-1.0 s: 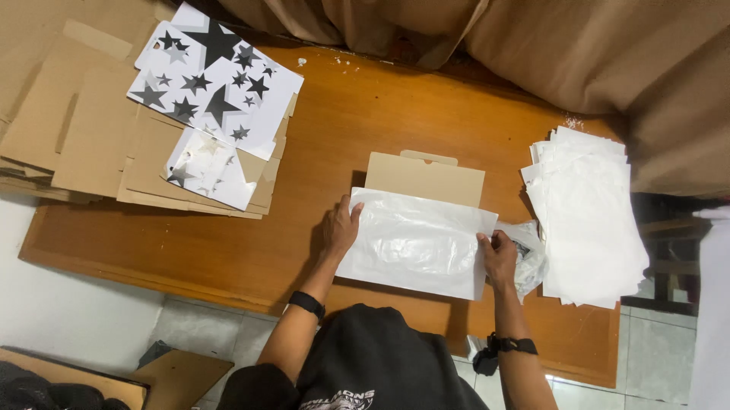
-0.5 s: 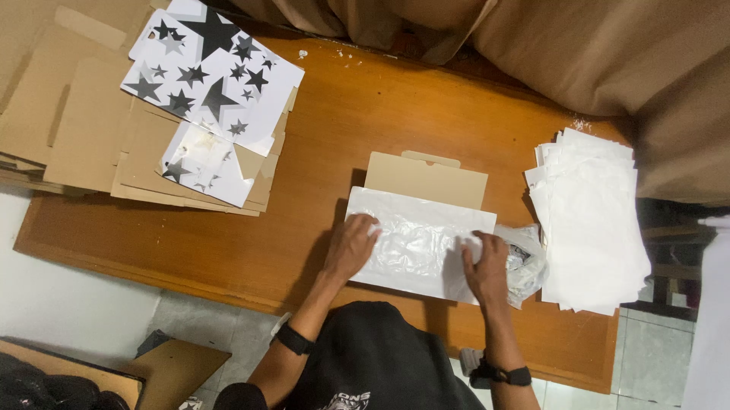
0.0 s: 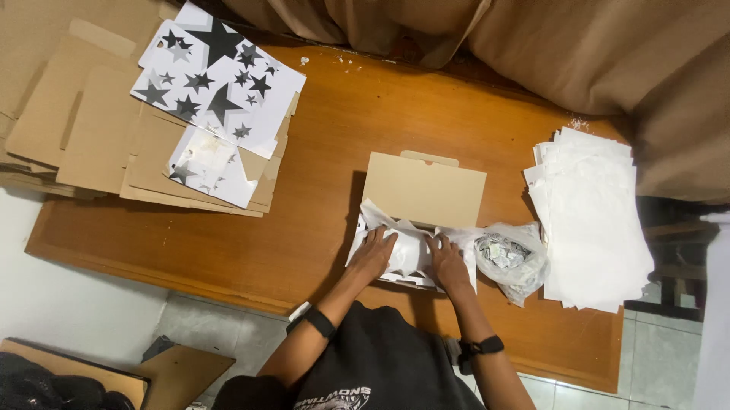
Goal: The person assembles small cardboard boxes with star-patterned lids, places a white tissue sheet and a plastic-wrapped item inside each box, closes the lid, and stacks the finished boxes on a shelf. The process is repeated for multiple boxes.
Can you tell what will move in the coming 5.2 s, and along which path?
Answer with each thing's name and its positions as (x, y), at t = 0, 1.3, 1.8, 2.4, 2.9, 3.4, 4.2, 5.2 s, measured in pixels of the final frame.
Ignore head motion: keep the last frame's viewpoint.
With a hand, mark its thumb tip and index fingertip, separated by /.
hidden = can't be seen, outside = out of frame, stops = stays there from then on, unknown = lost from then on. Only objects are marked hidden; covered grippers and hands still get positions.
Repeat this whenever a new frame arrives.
star-patterned cardboard box: (417, 228) (417, 228) (431, 226) (418, 225) (417, 229) (413, 227) (410, 257) (407, 254)
white tissue sheet: (411, 251) (396, 247) (393, 248) (393, 248) (406, 251) (405, 251) hidden hidden
small plastic-wrapped packet: hidden hidden hidden (498, 254) (397, 248) (397, 248) hidden hidden
left hand: (386, 264)/(394, 235) (449, 256)/(445, 245) (495, 267)/(488, 256) (455, 255)/(451, 245) (361, 227)/(359, 225) (363, 212)/(343, 198) (353, 240)/(349, 228) (376, 285)/(366, 248)
right hand: (427, 267)/(428, 236) (493, 269)/(495, 261) (506, 259)/(504, 242) (496, 254)/(505, 245) (461, 246)/(456, 240) (461, 219)/(493, 210) (500, 252)/(480, 240) (442, 285)/(460, 259)

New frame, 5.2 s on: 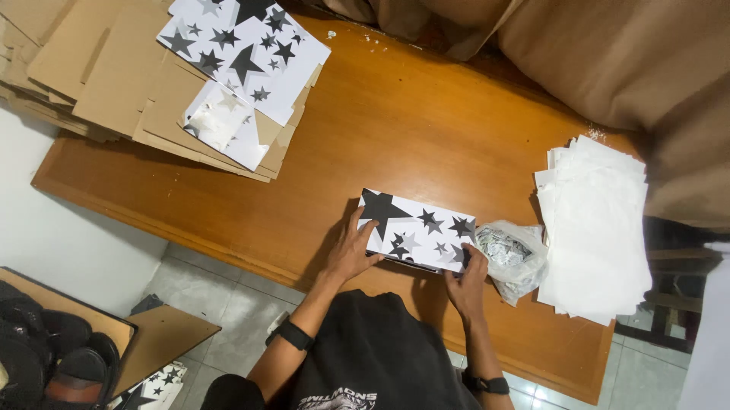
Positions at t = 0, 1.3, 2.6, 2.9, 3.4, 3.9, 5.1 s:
star-patterned cardboard box: (416, 232) (416, 230) (415, 226) (410, 224) (400, 228) (346, 248) hidden
left hand: (381, 259)/(376, 223) (382, 254)/(374, 227) (385, 248)/(373, 226) (387, 263)/(379, 255) (433, 270)/(406, 263) (382, 305)/(335, 296) unknown
right hand: (446, 268)/(467, 245) (425, 271)/(455, 245) (413, 259)/(419, 238) (454, 233)/(469, 213) (446, 221)/(455, 204) (412, 267)/(408, 248) unknown

